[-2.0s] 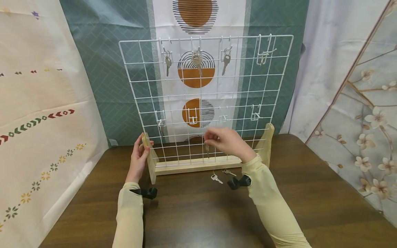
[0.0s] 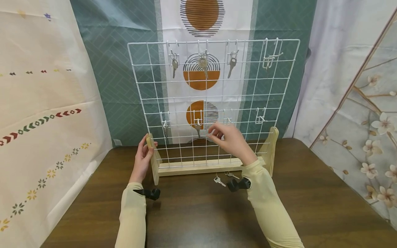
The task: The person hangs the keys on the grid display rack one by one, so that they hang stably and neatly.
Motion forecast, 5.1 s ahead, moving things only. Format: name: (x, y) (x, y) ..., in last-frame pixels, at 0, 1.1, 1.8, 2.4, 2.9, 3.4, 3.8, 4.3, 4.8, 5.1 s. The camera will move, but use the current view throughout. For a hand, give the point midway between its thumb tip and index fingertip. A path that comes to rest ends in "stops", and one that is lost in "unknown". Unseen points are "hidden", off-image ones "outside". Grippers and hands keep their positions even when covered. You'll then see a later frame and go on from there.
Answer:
silver key on a ring: (219, 181) (219, 181) (220, 181) (226, 161) (234, 149) (233, 129) (232, 129) (226, 125) stops
right hand: (206, 136) (215, 171) (217, 175) (222, 154) (232, 139) (230, 120) (230, 120) (230, 120) (230, 123) (233, 129)

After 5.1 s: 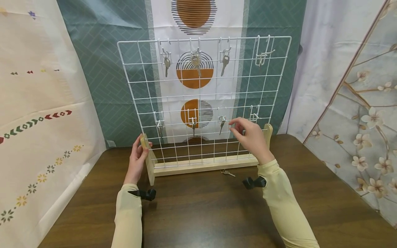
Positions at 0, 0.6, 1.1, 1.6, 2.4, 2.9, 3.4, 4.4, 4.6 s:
small metal key on a ring: (228, 173) (228, 173) hidden hidden (229, 175) (239, 180) (241, 164) (262, 125) (262, 125)
right hand: (228, 127) (221, 161) (221, 175) (222, 179) (226, 179) (230, 178) (238, 160) (261, 116) (261, 116)

